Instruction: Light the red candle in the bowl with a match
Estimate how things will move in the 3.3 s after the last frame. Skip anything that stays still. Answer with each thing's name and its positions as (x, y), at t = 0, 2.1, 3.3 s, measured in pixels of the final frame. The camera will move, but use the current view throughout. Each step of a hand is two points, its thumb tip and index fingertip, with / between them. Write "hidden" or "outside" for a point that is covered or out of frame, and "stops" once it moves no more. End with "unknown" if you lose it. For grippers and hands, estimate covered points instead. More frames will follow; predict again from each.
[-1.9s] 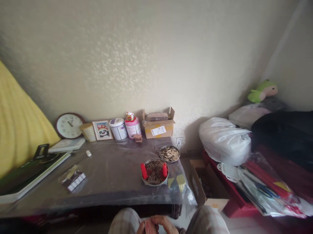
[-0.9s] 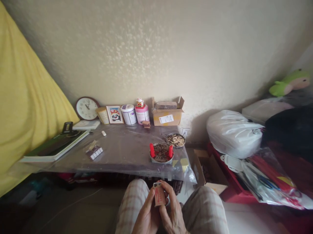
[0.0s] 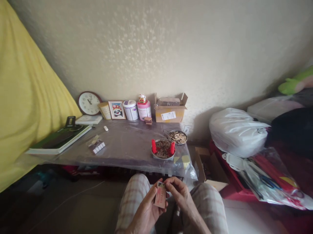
small matchbox: (160, 196) (160, 202) (157, 192)
left hand: (156, 187)/(161, 181) (158, 187)/(163, 192) (153, 184)/(156, 176)
right hand: (166, 183)/(165, 186) (164, 189)/(164, 193) (169, 174)/(170, 176)

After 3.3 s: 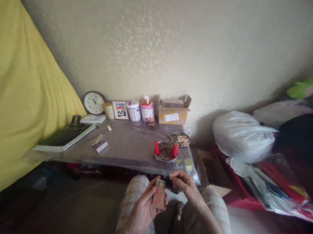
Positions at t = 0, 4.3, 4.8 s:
small matchbox: (159, 194) (164, 190) (163, 189)
left hand: (155, 187)/(158, 178) (160, 193)/(162, 185) (161, 193)/(162, 184)

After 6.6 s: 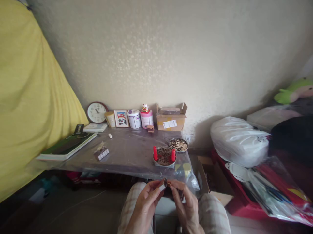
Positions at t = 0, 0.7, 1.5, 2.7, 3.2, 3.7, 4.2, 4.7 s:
small matchbox: (163, 185) (161, 183) (162, 185) (160, 183) (157, 185) (157, 185) stops
wooden matchstick: (167, 184) (177, 174) (167, 183) (184, 166) (185, 161) (183, 156) (180, 152) (178, 150)
left hand: (160, 186)/(162, 182) (157, 184)/(160, 181) (160, 187)/(161, 182) (155, 185)/(157, 183) (152, 187)/(153, 185) (152, 188)/(154, 185) (152, 185)/(153, 183) (151, 184)/(153, 182)
right hand: (173, 187)/(170, 185) (180, 175)/(178, 174) (173, 188)/(170, 186) (188, 168)/(187, 170) (189, 162)/(188, 165) (188, 158)/(188, 160) (184, 153)/(184, 156) (182, 151)/(182, 154)

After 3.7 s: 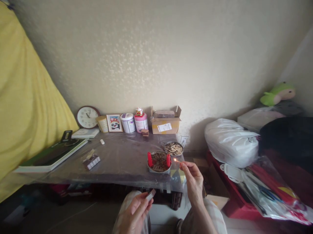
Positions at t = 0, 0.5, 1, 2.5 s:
wooden matchstick: (178, 162) (175, 157) (172, 155) (172, 154)
right hand: (183, 164)/(183, 165) (179, 159)/(179, 161) (177, 156)/(177, 159) (176, 156)/(176, 159)

